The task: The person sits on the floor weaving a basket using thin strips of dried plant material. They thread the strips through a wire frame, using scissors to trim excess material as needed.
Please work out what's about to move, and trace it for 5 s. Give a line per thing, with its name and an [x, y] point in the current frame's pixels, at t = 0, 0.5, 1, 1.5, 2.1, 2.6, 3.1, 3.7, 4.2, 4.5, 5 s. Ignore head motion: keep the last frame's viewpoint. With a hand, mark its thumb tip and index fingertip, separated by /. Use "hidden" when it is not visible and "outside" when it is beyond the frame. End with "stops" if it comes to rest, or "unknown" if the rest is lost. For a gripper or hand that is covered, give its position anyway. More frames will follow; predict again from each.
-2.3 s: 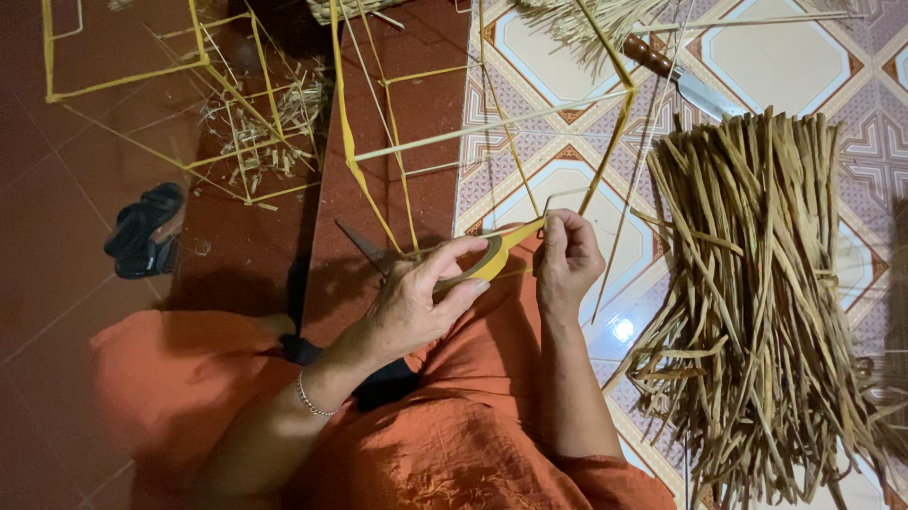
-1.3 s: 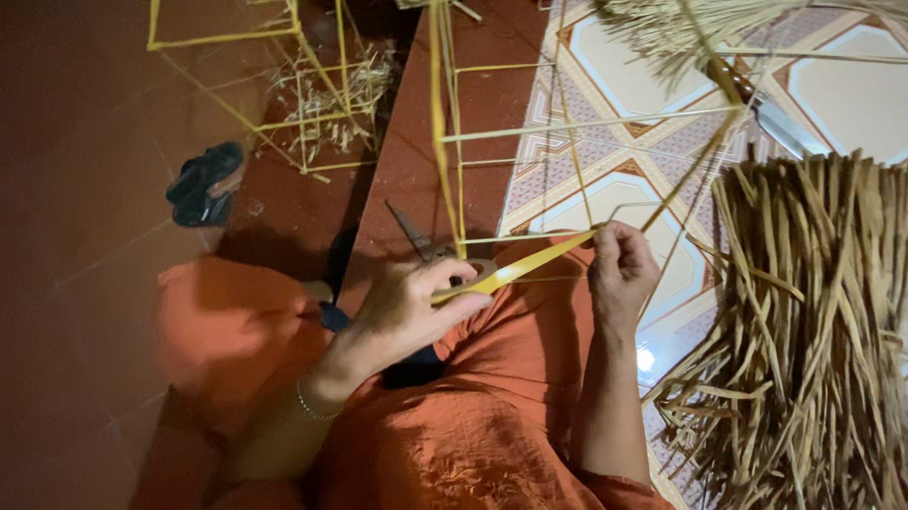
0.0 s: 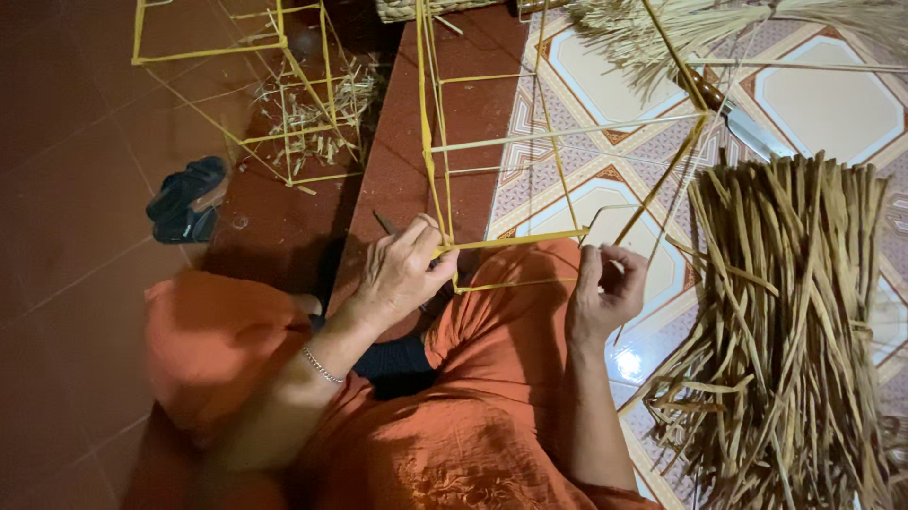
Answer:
yellow-taped wire basket frame: [546, 120] [553, 119] [553, 118] [552, 118] [558, 118] [563, 121] [565, 120] [566, 129] [563, 123] [563, 120] [572, 125]
left hand: [453, 250]/[439, 239] [456, 250]/[440, 239] [454, 246]/[439, 238] [461, 248]/[458, 239] [463, 254]/[465, 242] [466, 255]/[470, 245] [477, 257]/[479, 248] [480, 262]/[478, 256] [481, 260]/[487, 249] [481, 257]/[482, 248] [479, 257]/[483, 243]
right hand: [593, 246]/[597, 248] [518, 240]/[512, 249] [492, 239]/[500, 220] [490, 240]/[500, 228] [495, 241]/[518, 220] [500, 249]/[513, 242] [521, 247]/[536, 226] [598, 247]/[594, 233] [609, 240]/[589, 230] [610, 251]/[609, 252] [605, 225]/[613, 213]

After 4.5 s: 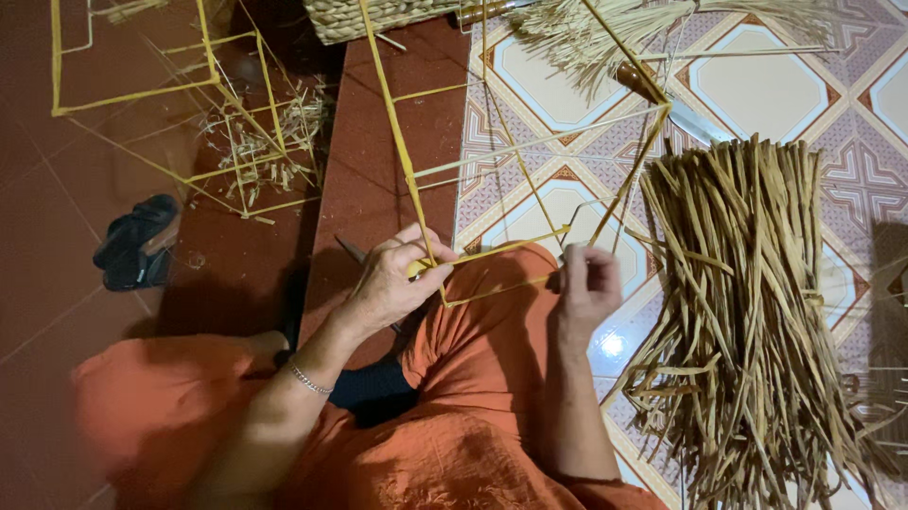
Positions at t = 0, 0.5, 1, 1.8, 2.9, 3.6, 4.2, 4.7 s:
yellow tape roll: [416, 268] [420, 269] [420, 266] [434, 272] hidden [446, 261] hidden hidden
black scissors: [360, 258] [360, 258] [360, 258] [360, 258] [375, 268] [415, 349] [513, 369] [517, 363]
yellow-taped wire basket frame: [514, 127] [521, 132] [516, 121] [547, 116] [543, 111] [537, 121] [540, 118] [540, 112]
right hand: [573, 249]/[572, 250] [566, 224]/[572, 212] [488, 275]/[489, 257] [503, 252]/[497, 250] [375, 295]/[379, 277] [402, 351]/[409, 329] [548, 402]/[511, 368] [531, 386]/[515, 351]

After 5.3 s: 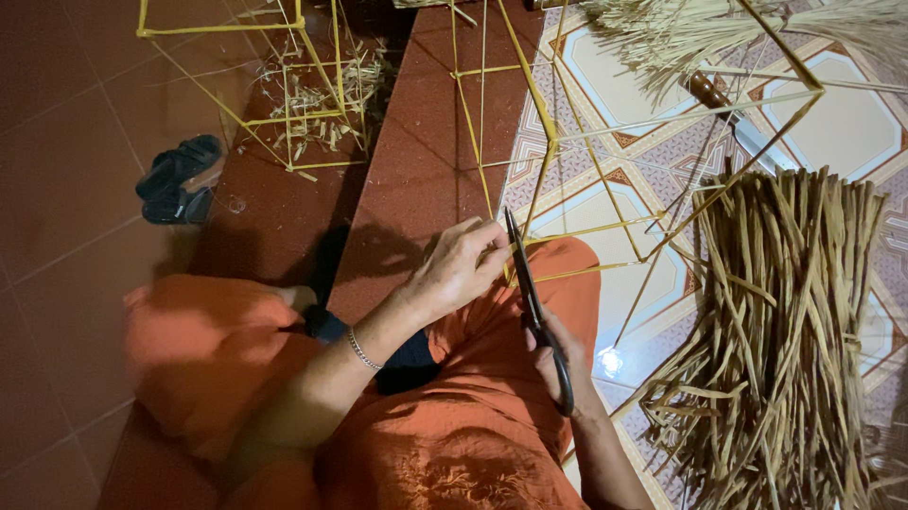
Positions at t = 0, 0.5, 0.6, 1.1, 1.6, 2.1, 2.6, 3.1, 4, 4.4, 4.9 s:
yellow tape roll: hidden hidden hidden hidden hidden hidden hidden [499, 245] [496, 267] [506, 272] [518, 277]
black scissors: [538, 320] [551, 347] [589, 361] [629, 378] [614, 366] [623, 379] stops
left hand: [505, 250]/[498, 247] [487, 263]/[483, 262] [500, 271]/[495, 269] [522, 272]/[519, 270] [514, 264]/[509, 263] [533, 241]/[528, 240] [524, 243]/[518, 243] [524, 247]/[523, 243] [526, 269]/[523, 265] [518, 263]/[517, 255] [521, 278]/[537, 267]
right hand: [537, 340]/[528, 306] [546, 373]/[553, 326] [573, 373]/[583, 333] [609, 384]/[638, 373] [600, 382]/[625, 367] [529, 272]/[540, 260] [515, 262]/[525, 256] [509, 278]/[516, 272] [623, 231]/[634, 225] [644, 239]/[666, 207] [544, 276]/[555, 264]

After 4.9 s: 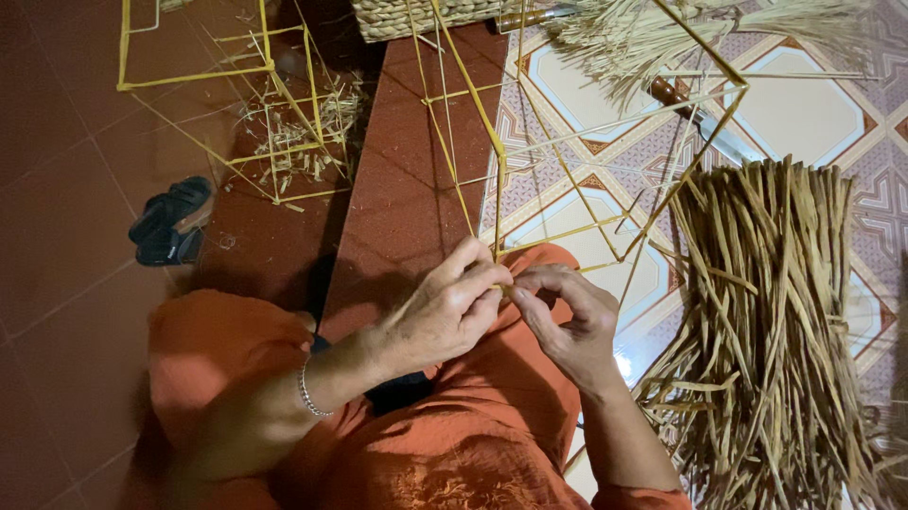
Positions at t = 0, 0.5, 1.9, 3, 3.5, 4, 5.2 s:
yellow tape roll: [491, 293] [503, 297] [598, 184] [524, 246] [520, 256] [539, 239] [584, 188]
left hand: [492, 294]/[506, 282] [499, 343]/[502, 279] [639, 196]/[623, 201] [486, 231]/[511, 233] [502, 253]/[522, 248] [572, 247]/[563, 237] [605, 196]/[602, 187]
right hand: [515, 290]/[524, 278] [565, 280]/[565, 280] [769, 88]/[770, 98] [617, 269]/[586, 265] [618, 263]/[609, 262] [718, 171]/[718, 184] [742, 98]/[739, 107]

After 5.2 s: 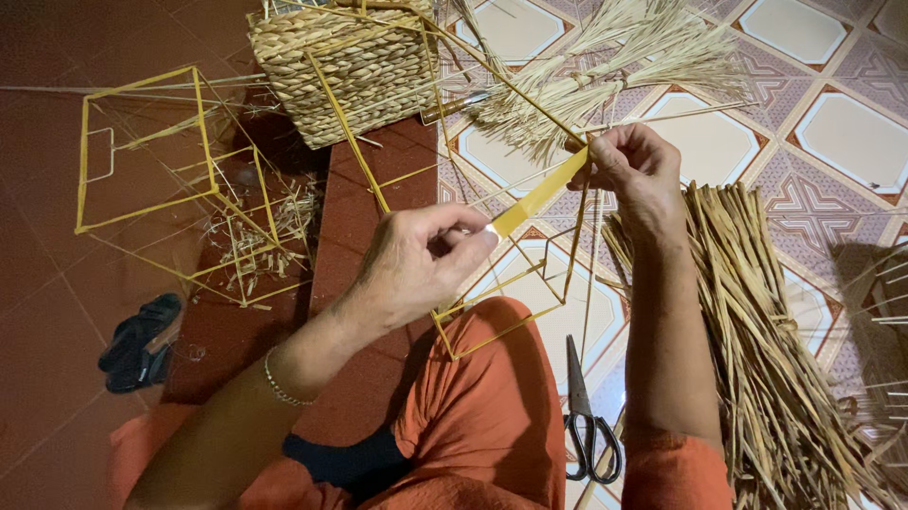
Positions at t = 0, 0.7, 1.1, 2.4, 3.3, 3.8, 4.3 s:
yellow tape roll: [485, 232] [409, 264] [374, 254] [302, 277] [389, 243] [385, 244] [380, 249]
yellow-taped wire basket frame: [461, 173] [458, 175] [440, 178] [438, 177] [449, 179] [444, 172] [437, 175]
left hand: [489, 238]/[490, 231] [425, 261]/[414, 260] [398, 243]/[358, 255] [393, 219]/[387, 228] [431, 243]/[413, 233] [432, 243]/[404, 234] [427, 245]/[410, 243]
right hand: [596, 139]/[597, 145] [596, 143]/[609, 135] [592, 137]/[610, 128] [563, 151]/[573, 145] [574, 165]/[598, 154] [480, 198]/[467, 206] [586, 143]/[562, 136]

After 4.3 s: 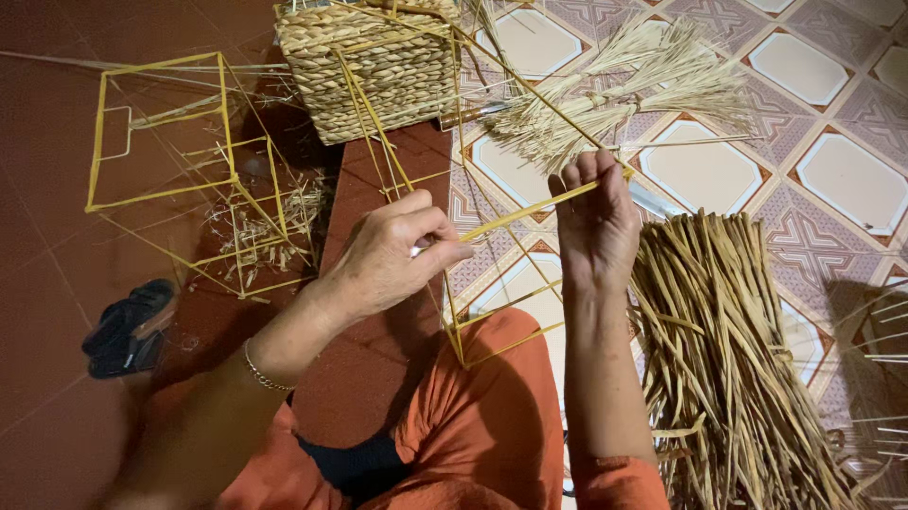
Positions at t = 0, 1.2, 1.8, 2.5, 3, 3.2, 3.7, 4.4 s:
yellow tape roll: [420, 251] hidden [376, 249] [427, 238] [418, 242] [414, 244] [400, 255] [408, 260]
black scissors: [584, 430] [584, 430] [584, 430] [579, 402] [604, 389] [566, 383] [450, 334] [457, 304]
yellow-taped wire basket frame: [490, 184] [488, 174] [513, 193] [513, 185] [495, 170] [485, 172] [471, 167] [472, 166]
left hand: [467, 251]/[450, 248] [463, 239]/[446, 235] [455, 215]/[449, 216] [439, 238]/[451, 193] [446, 236]/[437, 225] [447, 232]/[441, 225] [433, 243]/[430, 240] [435, 249]/[433, 245]
right hand: [626, 167]/[603, 158] [470, 218]/[441, 203] [599, 379]/[601, 376] [588, 436]/[611, 424] [648, 410]/[618, 379] [647, 425]/[581, 362] [541, 375]/[497, 320] [492, 332]/[483, 283]

